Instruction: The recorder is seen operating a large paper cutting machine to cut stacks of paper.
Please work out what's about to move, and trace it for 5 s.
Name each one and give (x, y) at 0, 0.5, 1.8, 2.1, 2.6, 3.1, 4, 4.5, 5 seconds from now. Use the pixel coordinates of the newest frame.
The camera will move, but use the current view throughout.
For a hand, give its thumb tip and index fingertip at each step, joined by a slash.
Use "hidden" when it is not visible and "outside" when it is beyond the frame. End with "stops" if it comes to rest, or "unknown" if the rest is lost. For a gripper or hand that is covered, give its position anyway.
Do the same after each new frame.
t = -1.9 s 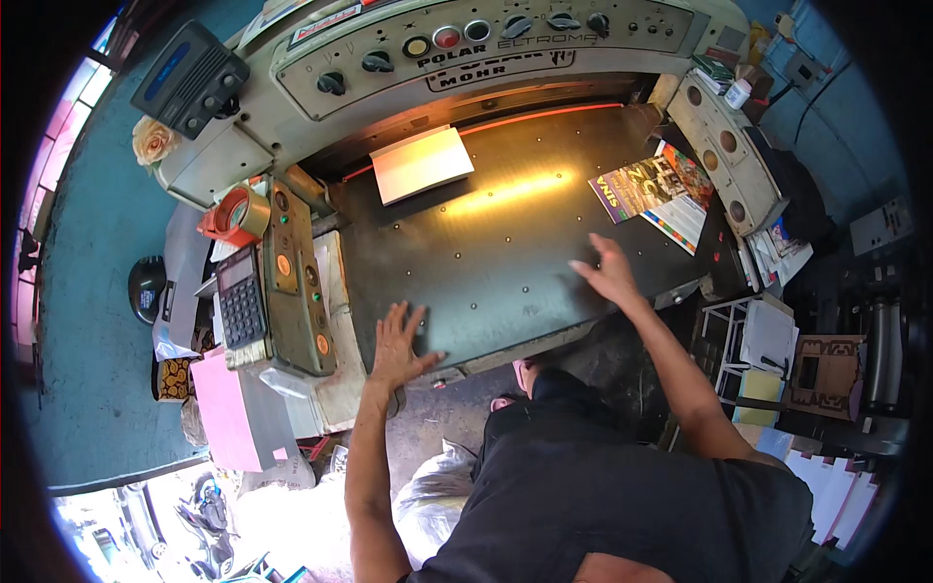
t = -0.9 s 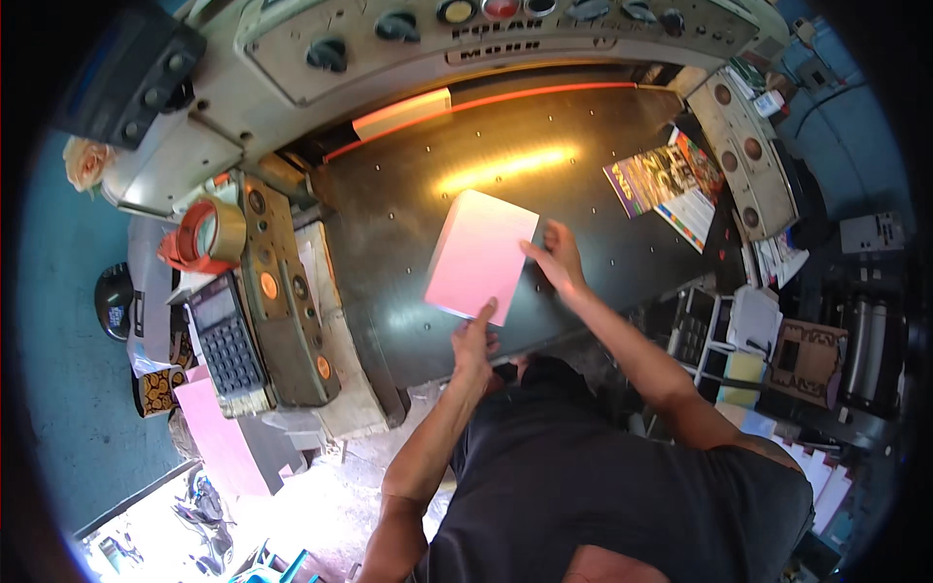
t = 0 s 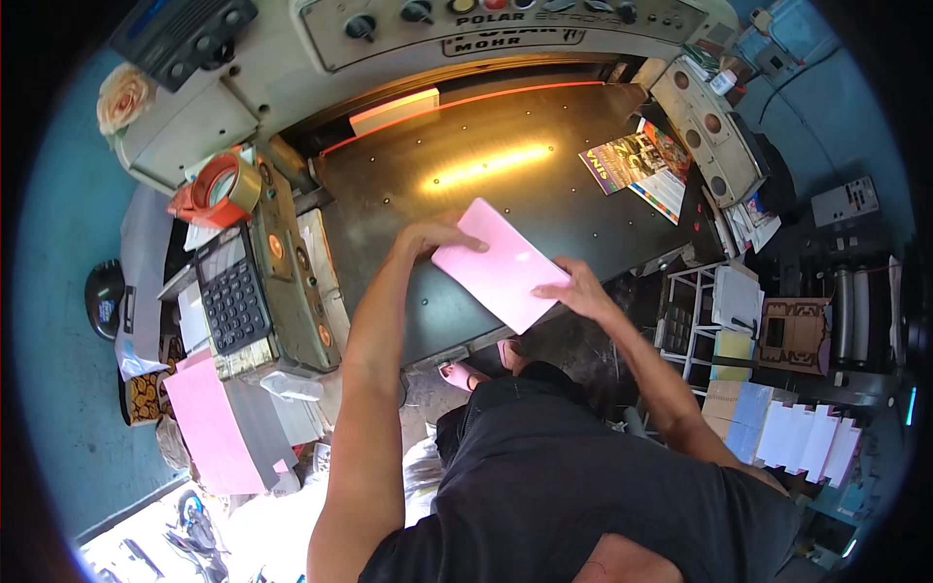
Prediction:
pink paper stack: (500, 265) (518, 250) (568, 224) (568, 226) (561, 230) stops
pink paper stack: (395, 111) (395, 111) (395, 111) (395, 111) (395, 111) (395, 111) (396, 120) (428, 152) (430, 157)
left hand: (485, 247)/(483, 221) (487, 279)/(457, 250) (536, 233)/(515, 233) (538, 230)/(516, 231) (451, 284)/(440, 274) (437, 304)/(427, 293) (358, 127)/(355, 140) (478, 223)/(462, 213) (405, 206)/(385, 193)
right hand: (540, 290)/(544, 270) (541, 267)/(552, 213) (587, 211)/(581, 201) (586, 211)/(581, 205) (632, 220)/(624, 221) (635, 213)/(629, 212) (424, 98)/(439, 100) (446, 112)/(465, 93) (480, 176)/(475, 150)

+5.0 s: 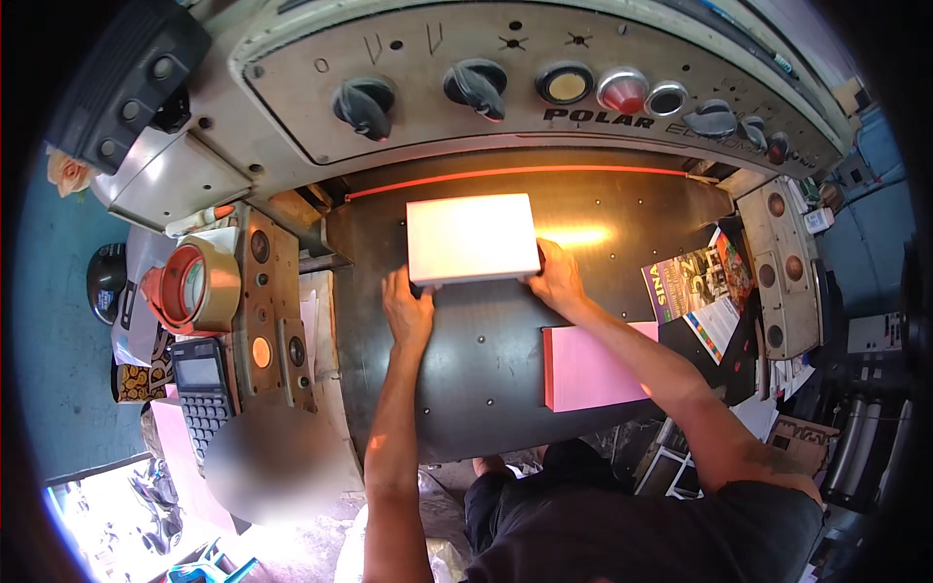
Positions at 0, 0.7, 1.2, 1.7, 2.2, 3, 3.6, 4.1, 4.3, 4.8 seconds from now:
pink paper stack: (595, 367) (595, 367) (595, 367) (595, 367) (602, 360) (563, 307) (560, 248) hidden hidden hidden
pink paper stack: (471, 239) (417, 173) (416, 172) (423, 169) (423, 169) (423, 169) (423, 169) hidden hidden hidden
left hand: (431, 286)/(411, 266) (384, 187)/(364, 184) (396, 182)/(358, 172) (545, 314)/(533, 283) (558, 333)/(553, 313) (550, 378)/(532, 343) (514, 288)/(498, 258) (487, 186)/(463, 180) (480, 178)/(455, 177) (411, 183)/(371, 179)
right hand: (524, 272)/(526, 239) (462, 173)/(470, 160) (458, 179)/(480, 156) (642, 405)/(642, 413) (609, 398)/(603, 395) (599, 288)/(603, 243) (585, 287)/(611, 255) (556, 182)/(573, 162) (554, 172)/(569, 156) (537, 174)/(559, 153)

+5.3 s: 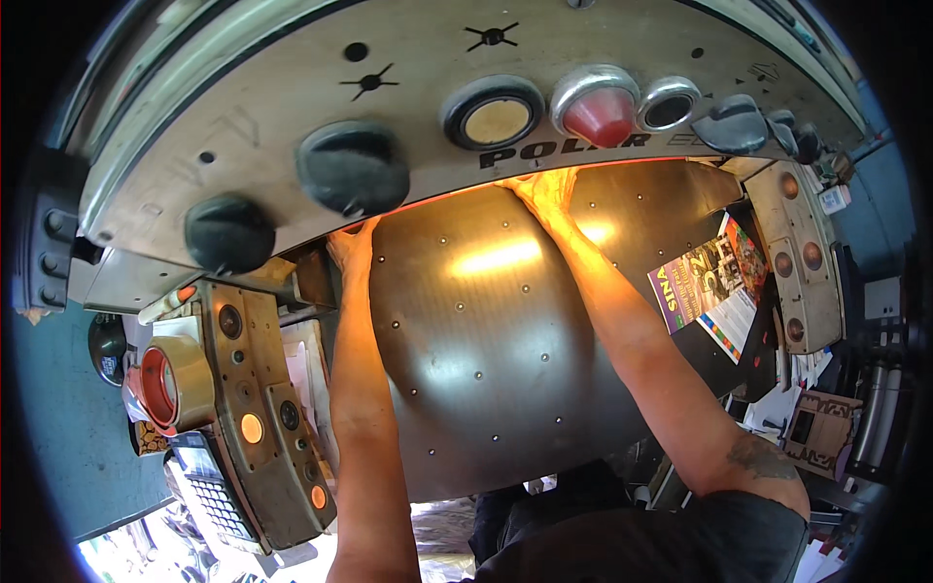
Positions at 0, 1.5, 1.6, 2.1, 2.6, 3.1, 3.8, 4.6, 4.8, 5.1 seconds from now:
left hand: (377, 213)/(334, 203) (424, 205)/(401, 202) (416, 200)/(396, 201) (461, 201)/(444, 204) (477, 185)/(456, 194) (476, 178)/(458, 197) stops
right hand: (506, 179)/(552, 146) (496, 180)/(508, 178) (495, 178)/(507, 173) (496, 178)/(509, 174) (494, 214)/(514, 184) (661, 428)/(650, 423) (655, 408)/(645, 399) (632, 417)/(647, 404) stops

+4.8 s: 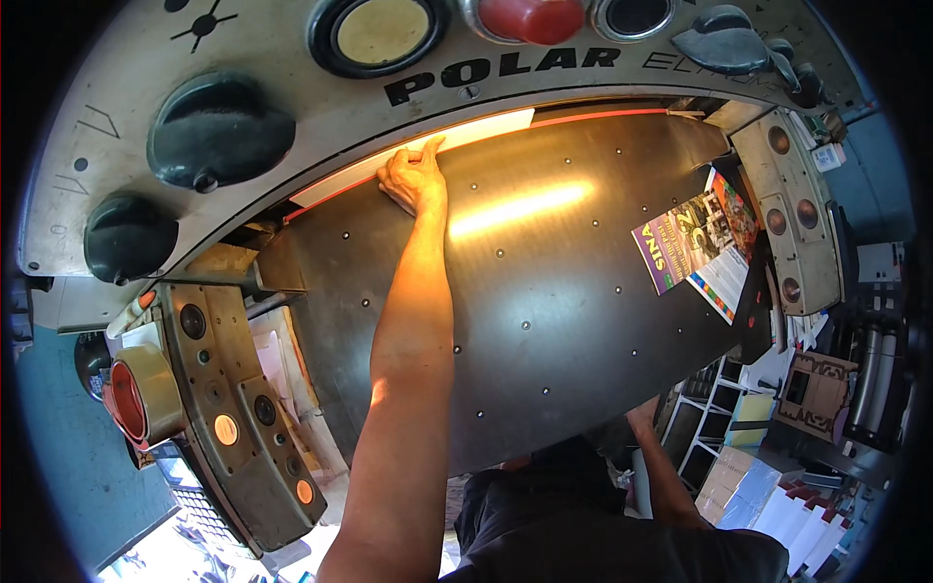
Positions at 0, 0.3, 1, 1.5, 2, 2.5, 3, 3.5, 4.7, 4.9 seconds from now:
bunch of paper offcut strips: hidden hidden hidden hidden hidden hidden hidden (434, 171) (430, 194) (470, 216)
left hand: (442, 140)/(424, 162) (442, 139)/(425, 160) (443, 140)/(424, 160) (440, 142)/(420, 152) (436, 483)/(424, 447) (433, 480)/(418, 439) (435, 480)/(421, 440) unknown
right hand: (622, 384)/(639, 368) (623, 383)/(638, 368) (621, 385)/(636, 371) (642, 393)/(657, 376) (715, 363)/(714, 330) (709, 368)/(715, 329) (711, 367)/(715, 328) (712, 365)/(716, 326) (496, 193)/(500, 164) (503, 208)/(499, 168)

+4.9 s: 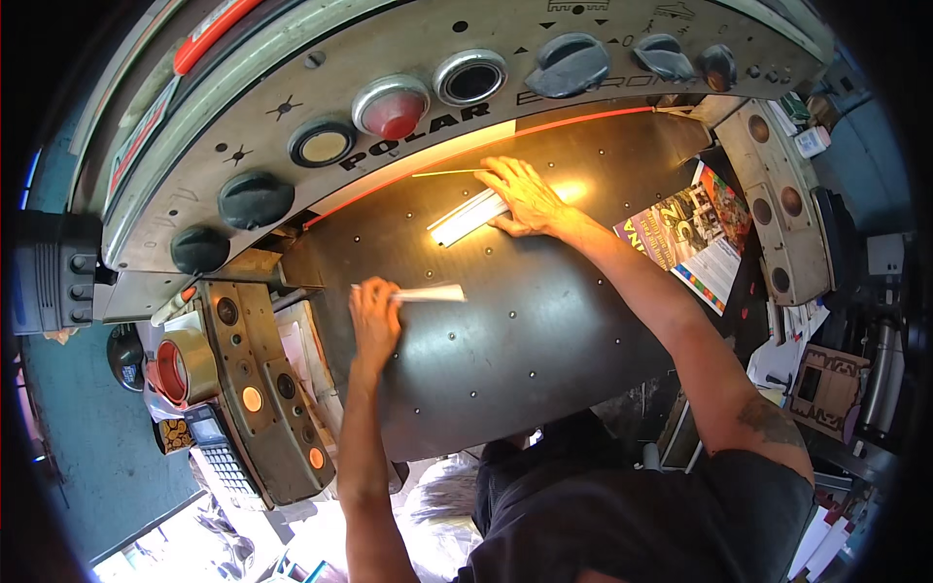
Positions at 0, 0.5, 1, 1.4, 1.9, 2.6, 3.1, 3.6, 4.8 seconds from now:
pink paper stack: (464, 143) (464, 143) (464, 143) (464, 143) (464, 143) (464, 143) (464, 143) (464, 143) (524, 208)
pink paper stack: (359, 187) (359, 187) (359, 187) (359, 187) (359, 187) (359, 187) (359, 187) (359, 187) (423, 293)
bunch of paper offcut strips: (466, 219) (453, 352) (491, 403) (606, 524) hidden hidden hidden hidden hidden
left hand: (397, 300)/(395, 289) (457, 375)/(453, 356) (492, 426)/(498, 407) (546, 475)/(562, 453) outside outside (443, 525)/(448, 519) (367, 306)/(344, 284) (387, 311)/(400, 313)
right hand: (493, 211)/(487, 175) (484, 375)/(478, 350) (506, 429)/(510, 419) (578, 536)/(580, 534) outside (605, 428)/(616, 418) (610, 339)/(616, 329) (544, 181)/(574, 166) (572, 198)/(573, 181)

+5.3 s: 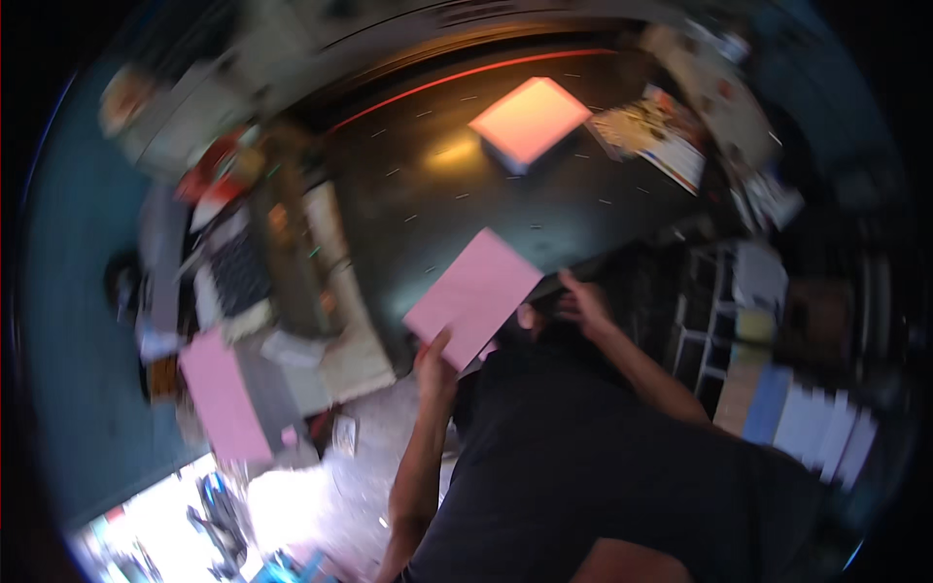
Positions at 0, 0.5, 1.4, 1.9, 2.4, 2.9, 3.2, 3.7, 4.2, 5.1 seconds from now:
pink paper stack: (529, 122) (529, 122) (529, 122) (529, 122) (529, 122) (530, 123) (587, 138) (557, 163) (606, 259) (770, 287)
pink paper stack: (472, 297) (540, 308) (761, 283) (758, 277) stops
left hand: (447, 329)/(446, 318) (495, 317)/(495, 305) (757, 279)/(750, 279) (747, 276)/(737, 275) (655, 327)/(651, 317) (467, 117)/(459, 117) (551, 160)/(553, 140) (515, 138)/(510, 130) (566, 261)/(547, 255) (766, 283)/(756, 280)
right hand: (565, 271)/(560, 285) (588, 304)/(573, 289) (771, 292)/(766, 292) (769, 284)/(772, 286) (708, 295)/(709, 294) (552, 184)/(549, 181) (527, 166)/(539, 171) (570, 181)/(579, 177) (626, 265)/(621, 262) (787, 289)/(780, 288)

